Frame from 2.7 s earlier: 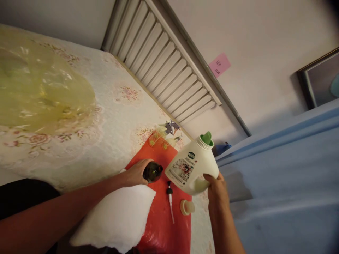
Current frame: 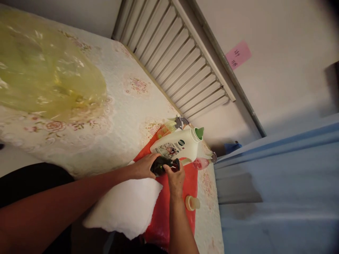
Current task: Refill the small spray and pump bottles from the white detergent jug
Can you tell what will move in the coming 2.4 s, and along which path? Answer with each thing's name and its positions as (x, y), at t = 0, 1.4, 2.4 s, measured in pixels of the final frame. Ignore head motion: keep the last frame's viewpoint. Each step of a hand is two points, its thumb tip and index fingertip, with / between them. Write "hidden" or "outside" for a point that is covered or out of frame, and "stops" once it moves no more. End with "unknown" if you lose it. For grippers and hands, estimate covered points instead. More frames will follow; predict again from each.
dark green bottle: (159, 167) (160, 165) (199, 167)
black pump head with tube: (174, 165) (174, 162) (213, 165)
left hand: (156, 176)/(163, 158) (155, 174)/(163, 154) (154, 168)/(158, 160)
right hand: (166, 164)/(170, 162) (155, 170)/(166, 160) (200, 165)/(206, 165)

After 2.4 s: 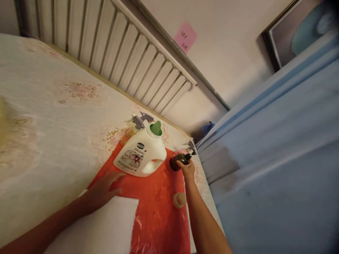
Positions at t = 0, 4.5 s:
dark green bottle: (177, 162) (168, 153)
black pump head with tube: (188, 157) (172, 149)
left hand: (120, 188)/(126, 175) (111, 222)/(134, 194)

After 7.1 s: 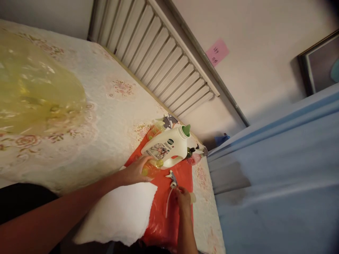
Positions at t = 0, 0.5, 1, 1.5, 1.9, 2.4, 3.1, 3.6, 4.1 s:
white detergent jug: (167, 146) (167, 146) (165, 144) (169, 139) (193, 155) (196, 206) (189, 216) (190, 213) (191, 212)

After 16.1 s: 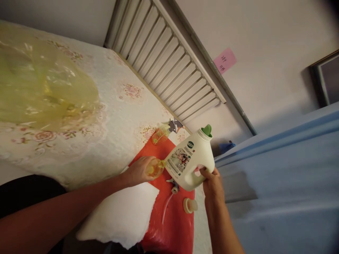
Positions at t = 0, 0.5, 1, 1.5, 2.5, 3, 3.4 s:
white detergent jug: (191, 161) (168, 151) (165, 155) stops
clear yellow spray bottle: (154, 169) (156, 183) (156, 197) (163, 211) (170, 210) stops
grey trigger spray head with tube: (174, 186) (174, 186) (174, 186) (177, 183) (237, 214) (225, 204) (199, 201)
left hand: (156, 175)/(157, 161) (155, 194)/(162, 172) (156, 208)/(160, 183) (160, 226)/(165, 197) (167, 223)/(172, 196) (168, 224)/(172, 197) (168, 226)/(173, 198)
right hand: (201, 171)/(203, 165) (180, 165)/(181, 161) (183, 174)/(183, 167) (177, 188)/(176, 188) (235, 217)/(232, 210) (225, 209)/(224, 203) (199, 206)/(200, 197)

